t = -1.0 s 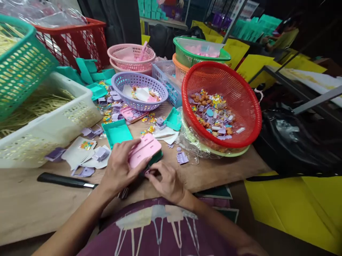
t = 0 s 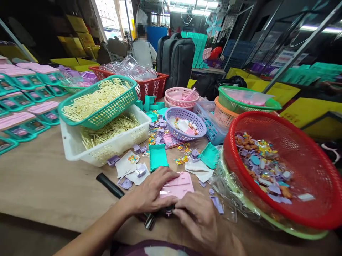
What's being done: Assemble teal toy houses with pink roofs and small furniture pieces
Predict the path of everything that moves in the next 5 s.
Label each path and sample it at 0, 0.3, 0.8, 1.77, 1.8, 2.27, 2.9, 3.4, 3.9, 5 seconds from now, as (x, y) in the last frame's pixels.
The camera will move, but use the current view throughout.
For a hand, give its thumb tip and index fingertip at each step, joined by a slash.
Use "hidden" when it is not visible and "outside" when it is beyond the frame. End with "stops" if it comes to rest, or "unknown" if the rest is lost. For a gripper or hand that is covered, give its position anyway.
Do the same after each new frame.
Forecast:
teal toy house with pink roof: (176, 191) (172, 194) (179, 197) (183, 191) stops
small brown toy figure: hidden hidden hidden hidden hidden hidden (187, 132) (183, 140) (205, 140) hidden
round lavender basket: (185, 124) (185, 124) (185, 124) (180, 138) stops
white paper slip: (183, 125) (183, 125) (183, 125) (183, 125) (183, 125) (179, 130) (181, 134) (183, 137) stops
left hand: (177, 200)/(181, 179) (175, 188)/(184, 174) (192, 174)/(202, 171) (174, 141)/(173, 138) (174, 142)/(172, 138) (174, 124)/(175, 122) (182, 133)/(183, 133) (180, 143)/(178, 146) (201, 148)/(215, 133) (287, 197)/(281, 181)
right hand: (176, 209)/(174, 210) (171, 178)/(169, 175) (190, 172)/(189, 167) (185, 154)/(187, 150) (184, 155)/(186, 151) (183, 136)/(183, 136) (182, 132)/(184, 132) (182, 142)/(185, 140) (199, 142)/(203, 140) (304, 197)/(282, 189)

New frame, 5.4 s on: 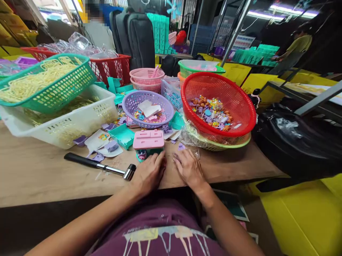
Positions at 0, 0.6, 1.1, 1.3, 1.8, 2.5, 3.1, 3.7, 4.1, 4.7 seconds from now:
teal toy house with pink roof: (149, 143) (150, 145) (145, 154) (144, 151) (147, 152) (147, 152) (148, 154) (149, 154) stops
small purple furniture piece: (142, 154) (142, 155) (143, 155) (140, 154) (141, 157) (140, 158) (144, 158) (146, 158) (147, 160) (149, 160)
small brown toy figure: hidden (167, 158) (157, 148) (153, 148) (154, 151) stops
clear plastic window piece: hidden hidden hidden hidden (171, 149) (174, 152) (177, 150) (168, 145) (167, 146) (164, 143)
left hand: (162, 168)/(165, 155) (158, 147)/(160, 130) (156, 139)/(160, 140) (154, 143)/(157, 141) (155, 144)/(156, 136) (156, 143)/(153, 136) (154, 143)/(152, 136) (155, 143)/(152, 139) (155, 144)/(152, 138) (154, 144)/(151, 144)
right hand: (175, 160)/(174, 155) (166, 161)/(166, 158) (153, 153)/(155, 150) (155, 158)/(152, 152) (177, 153)/(175, 144) (174, 144)/(172, 145) (176, 153)/(175, 145) (166, 144)/(168, 149) (166, 144)/(166, 148) (163, 142)/(163, 145)

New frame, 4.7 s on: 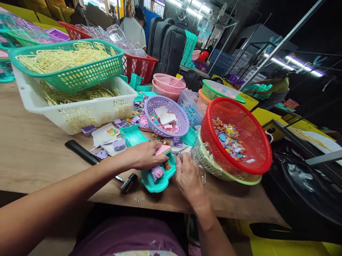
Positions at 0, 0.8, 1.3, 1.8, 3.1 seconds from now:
teal toy house with pink roof: (160, 169) (161, 167) (161, 167) (162, 169) (162, 159)
left hand: (169, 157)/(163, 155) (169, 157)/(164, 155) (170, 157)/(165, 153) (169, 158)/(164, 156) (158, 170)/(172, 142)
right hand: (179, 157)/(177, 160) (179, 157)/(179, 161) (181, 158)/(180, 164) (181, 158)/(179, 161) (165, 171)/(167, 151)

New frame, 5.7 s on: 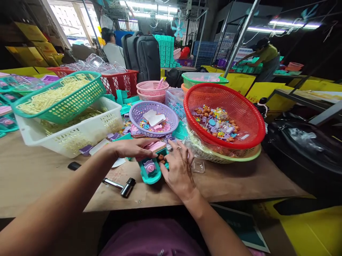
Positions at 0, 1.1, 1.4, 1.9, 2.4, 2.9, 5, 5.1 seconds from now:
teal toy house with pink roof: (154, 161) (155, 164) (155, 165) (164, 165) (164, 167) (26, 184) hidden hidden
small purple furniture piece: (150, 167) (146, 172) (143, 178) hidden hidden hidden hidden hidden
small brown toy figure: (161, 158) (160, 166) (158, 171) hidden hidden hidden hidden hidden
clear plastic window piece: (170, 152) (163, 165) (161, 172) hidden hidden hidden hidden hidden
left hand: (158, 155)/(163, 144) (158, 162)/(163, 141) (152, 171)/(165, 148) (165, 176)/(164, 150) (162, 174)/(161, 154) (31, 196)/(10, 155) (47, 153)/(54, 145) (97, 152)/(106, 144)
right hand: (162, 161)/(164, 159) (169, 169)/(169, 155) (163, 175)/(160, 148) (165, 174)/(160, 150) (164, 169)/(159, 151) (39, 192)/outside (49, 183)/(58, 178) (97, 165)/(102, 160)

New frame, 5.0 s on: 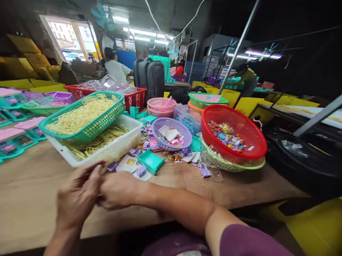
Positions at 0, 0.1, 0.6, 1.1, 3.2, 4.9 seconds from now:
teal plastic house wall panel: (151, 161) (151, 161) (191, 168) (198, 171) hidden hidden
teal plastic house part: (196, 144) (196, 144) (196, 144) (196, 143) (162, 98) (114, 89)
left hand: (101, 171)/(103, 163) (140, 167)/(143, 159) (187, 150)/(196, 148) (197, 142)/(195, 143) (168, 93)/(162, 98) (158, 117)/(156, 116)
right hand: (96, 200)/(101, 195) (136, 180)/(137, 174) (200, 153)/(198, 158) (209, 148)/(206, 154) unknown

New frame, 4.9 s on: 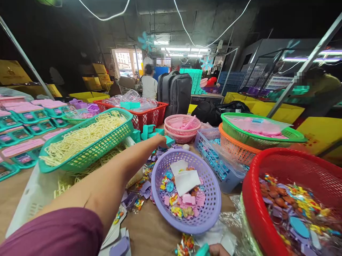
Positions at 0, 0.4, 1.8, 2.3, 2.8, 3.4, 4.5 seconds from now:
teal plastic house wall panel: hidden outside (170, 248) (170, 248) (170, 248) (170, 248) outside
teal plastic house frame: (168, 141) (165, 130) hidden (152, 136) (159, 173) outside outside
teal plastic house panel: hidden hidden (154, 135) (155, 145) outside outside outside
left hand: (172, 143)/(170, 139) (164, 139)/(162, 127) unknown

